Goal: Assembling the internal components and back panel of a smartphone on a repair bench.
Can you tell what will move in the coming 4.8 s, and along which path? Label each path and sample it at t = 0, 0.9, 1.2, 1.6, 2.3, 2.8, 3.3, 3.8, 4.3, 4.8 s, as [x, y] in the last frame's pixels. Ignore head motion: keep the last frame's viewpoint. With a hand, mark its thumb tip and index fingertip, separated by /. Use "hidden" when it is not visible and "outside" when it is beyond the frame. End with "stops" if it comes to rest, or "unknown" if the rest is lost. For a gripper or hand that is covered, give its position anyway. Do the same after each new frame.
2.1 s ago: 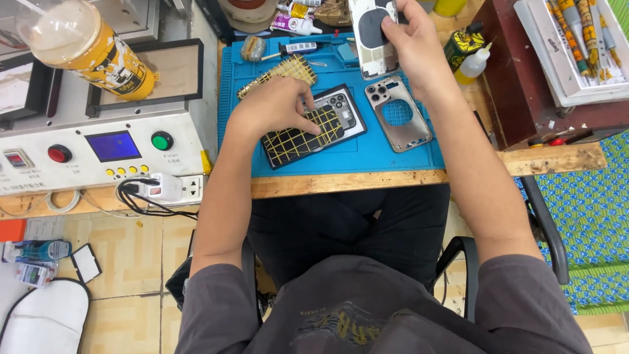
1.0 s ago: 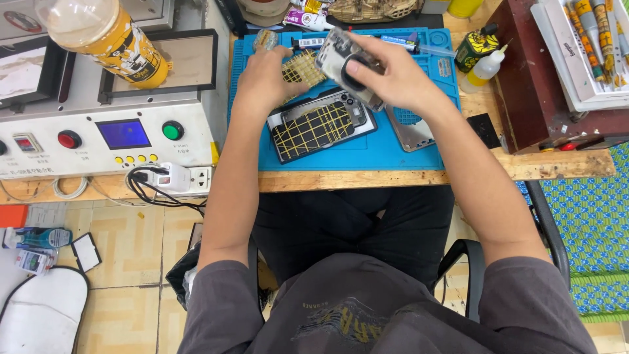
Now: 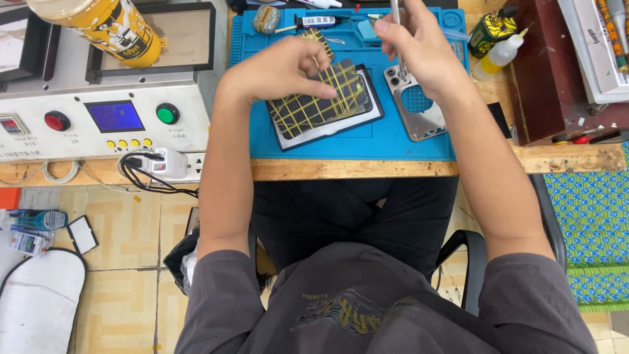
silver phone back housing: [397, 29] [420, 30] [446, 17] [437, 23] [432, 21] [431, 20] [420, 33] [419, 12] [418, 14] [404, 28]
black plate wrapped in yellow bands: [316, 99] [361, 36] [384, 13] [379, 22] [377, 26] [375, 25] [364, 37] [374, 15] [372, 17] [366, 39]
bunch of yellow rubber bands: hidden [337, 101] [337, 101] [335, 103] [332, 104] [322, 100] [287, 116] [292, 115] [292, 115] [291, 110]
left hand: [335, 94]/[324, 77] [327, 13]/outside [345, 98]/[345, 85] [334, 98]/[332, 90] [330, 102]/[328, 103] [302, 97]/[307, 98] [274, 115]/[279, 104] [299, 129]/[277, 122] [288, 128]/[283, 125] [295, 129]/[283, 110]
right hand: [380, 28]/outside [429, 20]/[389, 1] outside [445, 8]/outside [434, 13]/outside [433, 10]/outside [420, 20]/[392, 7] [417, 17]/outside [413, 17]/outside [399, 35]/[367, 27]

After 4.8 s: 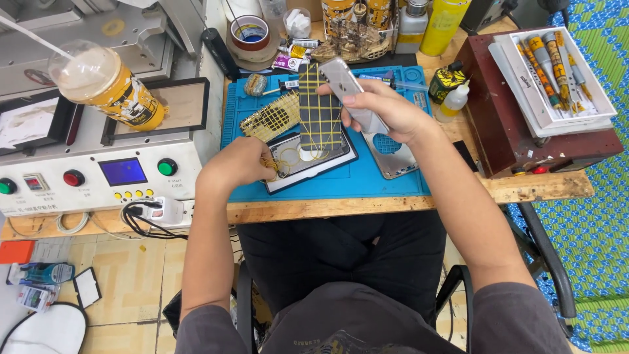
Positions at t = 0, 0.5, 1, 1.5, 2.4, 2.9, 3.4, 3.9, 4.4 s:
silver phone back housing: [354, 95] [340, 128] [340, 130] [349, 112] [365, 93] [366, 94] [364, 94] stops
black plate wrapped in yellow bands: [320, 106] [317, 141] [317, 142] [322, 126] [333, 107] [334, 107] [333, 110] stops
bunch of yellow rubber bands: [273, 162] [270, 164] [272, 165] [262, 146] [307, 145] [309, 143] [308, 146] [306, 143] [260, 139]
left hand: [277, 178]/[267, 163] [274, 179]/[267, 163] [277, 181]/[273, 166] [272, 159]/[266, 148] [309, 149]/[308, 144] [318, 158]/[306, 152] [313, 153]/[302, 155] [319, 154]/[306, 151] [270, 149]/[271, 144]
right hand: [346, 102]/[327, 95] [321, 136]/[317, 126] [321, 137]/[318, 127] [334, 116]/[327, 107] [351, 100]/[334, 88] [351, 98]/[334, 89] [351, 100]/[332, 90] [359, 101]/[343, 94] [347, 105]/[329, 95]

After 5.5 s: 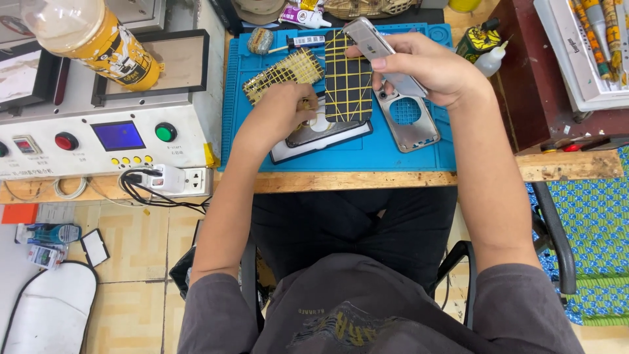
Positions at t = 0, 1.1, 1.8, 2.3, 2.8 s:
silver phone back housing: [386, 57] [370, 89] [376, 82] [330, 109] [323, 105]
black plate wrapped in yellow bands: [348, 77] [341, 106] [331, 99] stops
bunch of yellow rubber bands: [306, 106] [289, 113] [279, 122] stops
left hand: [314, 116]/[315, 108] [289, 91]/[286, 93] [257, 119]/[273, 106] [300, 38]/[291, 50] [290, 14]/[289, 33]
right hand: [370, 66]/[348, 52] [354, 101]/[336, 90] [356, 94]/[354, 90] [317, 137]/[323, 89] unknown

